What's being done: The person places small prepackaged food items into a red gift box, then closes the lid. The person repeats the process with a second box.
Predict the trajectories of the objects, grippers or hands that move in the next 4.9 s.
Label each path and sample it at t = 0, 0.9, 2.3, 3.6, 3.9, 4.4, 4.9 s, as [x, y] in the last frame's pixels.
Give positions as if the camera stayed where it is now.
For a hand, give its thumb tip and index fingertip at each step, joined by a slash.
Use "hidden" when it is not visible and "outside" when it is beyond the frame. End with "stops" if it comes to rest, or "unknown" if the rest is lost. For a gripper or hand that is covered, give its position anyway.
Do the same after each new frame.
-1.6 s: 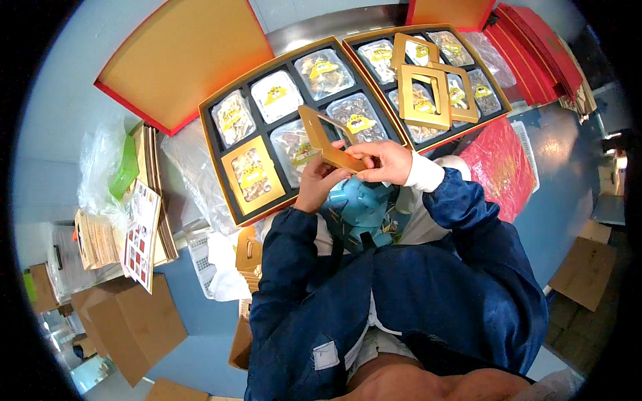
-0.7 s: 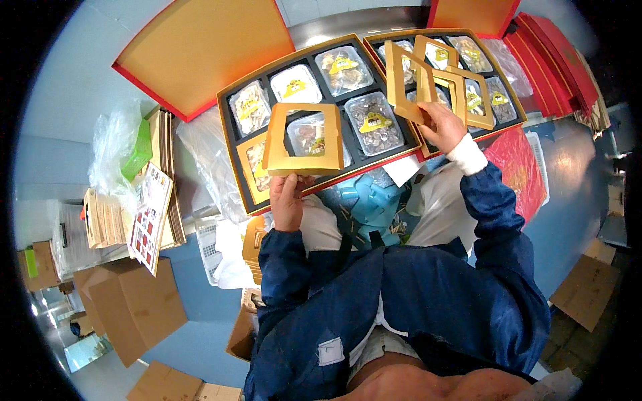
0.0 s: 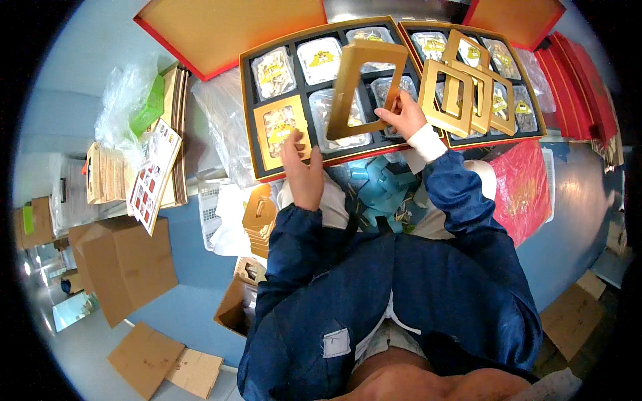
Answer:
gold cardboard window frame: [367, 88] [343, 115] [338, 114] [337, 116] stops
left hand: [317, 148]/[304, 133] [328, 147]/[312, 136] [322, 151]/[318, 151] [316, 107]/[308, 94] [315, 108]/[308, 95] [311, 98]/[306, 93] [310, 106]/[306, 102]
right hand: [377, 111]/[389, 100] [363, 137]/[376, 128] [368, 136]/[371, 126] [347, 93]/[343, 79] [347, 87]/[347, 79] [353, 80]/[351, 82] [355, 94]/[357, 96]

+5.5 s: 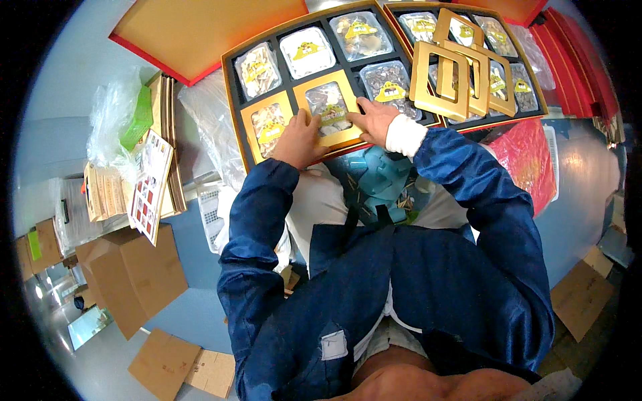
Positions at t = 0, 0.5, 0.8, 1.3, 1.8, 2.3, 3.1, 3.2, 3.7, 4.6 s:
gold cardboard window frame: [439, 81] [439, 81] [439, 81] [439, 81] [439, 81] [439, 81] [409, 87] [383, 108] [359, 123] [371, 86]
gold cardboard window frame: [439, 81] [439, 81] [439, 81] [439, 81] [439, 81] [439, 81] [408, 87] [382, 108] [358, 122] [364, 87]
left hand: [325, 147]/[318, 116] [322, 142]/[320, 116] [325, 144]/[320, 116] [312, 151]/[310, 146] [311, 147]/[310, 147] [311, 142]/[309, 144] [392, 149]/[390, 128] [402, 152]/[396, 127] [377, 157]/[372, 131] [371, 144]/[369, 126]
right hand: [365, 135]/[351, 115] [359, 127]/[351, 119] [363, 129]/[352, 119] [361, 104]/[352, 97] [356, 106]/[347, 94] [357, 100]/[347, 79] [427, 132]/[423, 113] [410, 154]/[403, 128] [391, 159]/[378, 139] [406, 152]/[392, 121]

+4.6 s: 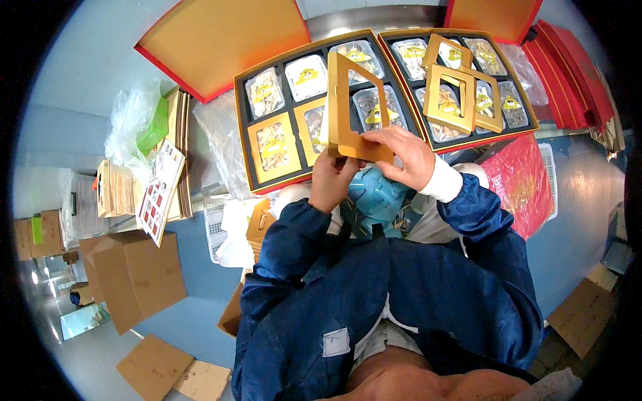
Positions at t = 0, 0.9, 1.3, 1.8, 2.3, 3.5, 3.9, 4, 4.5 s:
gold cardboard window frame: [359, 107] [360, 101] [368, 92] [373, 113] [376, 110] [374, 113] [378, 119] stops
gold cardboard window frame: [355, 108] [287, 136] stops
left hand: [356, 157]/[355, 142] [342, 138]/[342, 141] [356, 123]/[350, 113] [365, 137]/[358, 129] [366, 135]/[358, 135] [366, 135]/[356, 135] [355, 104]/[343, 95] [361, 106]/[346, 96] [364, 113]/[347, 96]
right hand: [384, 162]/[370, 134] [382, 143]/[370, 133] [410, 115]/[425, 99] [400, 126]/[413, 116] [399, 127]/[412, 112] [380, 86]/[377, 76] [383, 86]/[381, 80] [384, 84]/[380, 78] [384, 95]/[384, 84]

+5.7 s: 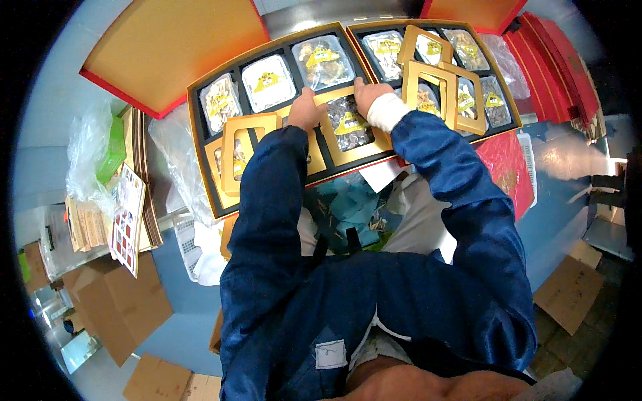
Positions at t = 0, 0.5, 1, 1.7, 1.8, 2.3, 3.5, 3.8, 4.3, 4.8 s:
gold cardboard window frame: [350, 124] [350, 125] [350, 123] [351, 123] [348, 122] [349, 122] [349, 124] [350, 124] [353, 107] [353, 107]
gold cardboard window frame: [250, 152] [250, 152] [250, 152] [250, 152] [250, 152] [250, 152] [250, 152] [254, 151] [243, 111] [215, 94]
left hand: [327, 107]/[312, 98] [326, 106]/[311, 97] [328, 106]/[314, 96] [328, 107]/[315, 96] [327, 107]/[314, 96] [329, 107]/[317, 96] [335, 144]/[330, 122] [307, 152]/[293, 138] [265, 145]/[246, 131] [205, 120]/[195, 117]
right hand: [364, 97]/[364, 86] [362, 104]/[359, 85] [376, 123]/[378, 111] [382, 131]/[382, 124] [381, 130]/[379, 113] [376, 110]/[376, 109] [374, 133]/[375, 128] [375, 141]/[376, 135] [262, 121]/[272, 116] [239, 101]/[247, 92]

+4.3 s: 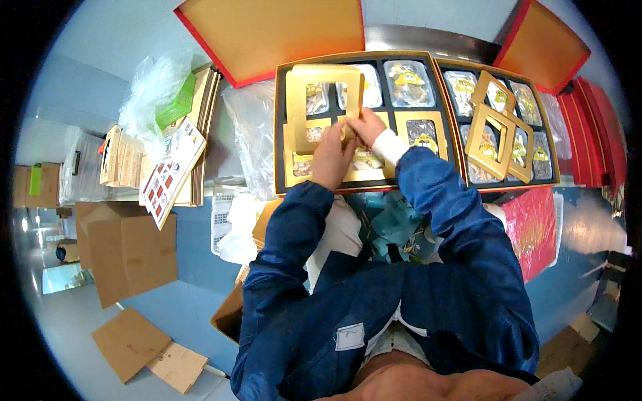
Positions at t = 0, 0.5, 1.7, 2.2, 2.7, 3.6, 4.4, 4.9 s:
gold cardboard window frame: [323, 106] [293, 84] [303, 91] [302, 91] [300, 90] [302, 95] stops
left hand: [344, 140]/[331, 123] [283, 104]/[273, 99] [284, 108]/[281, 112] [292, 110]/[283, 106] [308, 98]/[315, 85] [284, 76]/[281, 71] [285, 74]/[285, 74] [284, 80]/[284, 76]
right hand: [342, 119]/[350, 118] [319, 97]/[327, 91] [328, 102]/[332, 100] [324, 98]/[328, 93] [320, 96]/[328, 80] [311, 83]/[316, 63] [318, 69]/[323, 67] [321, 78]/[326, 76]

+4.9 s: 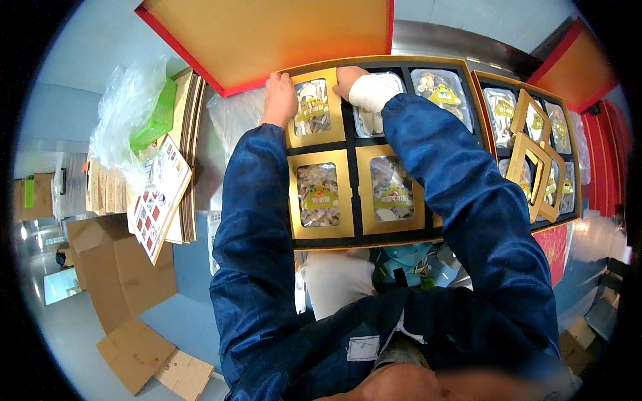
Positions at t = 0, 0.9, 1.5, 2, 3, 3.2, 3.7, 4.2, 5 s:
gold cardboard window frame: [530, 175] [530, 175] [530, 175] [530, 175] [530, 175] [530, 175] [530, 175] [530, 176] [474, 206]
left hand: [287, 86]/[287, 81] [285, 84]/[285, 79] [289, 83]/[287, 78] [287, 85]/[293, 74] [293, 119]/[289, 100] [293, 137]/[287, 117] [300, 150]/[291, 126] [420, 217]/[424, 199] [449, 226]/[444, 189]
right hand: [337, 85]/[342, 82] [335, 83]/[336, 75] [329, 75]/[329, 68] [328, 72]/[324, 68] [338, 94]/[332, 79] [333, 118]/[331, 91] [379, 153]/[374, 122] [511, 205]/[516, 193] [467, 242]/[462, 212]

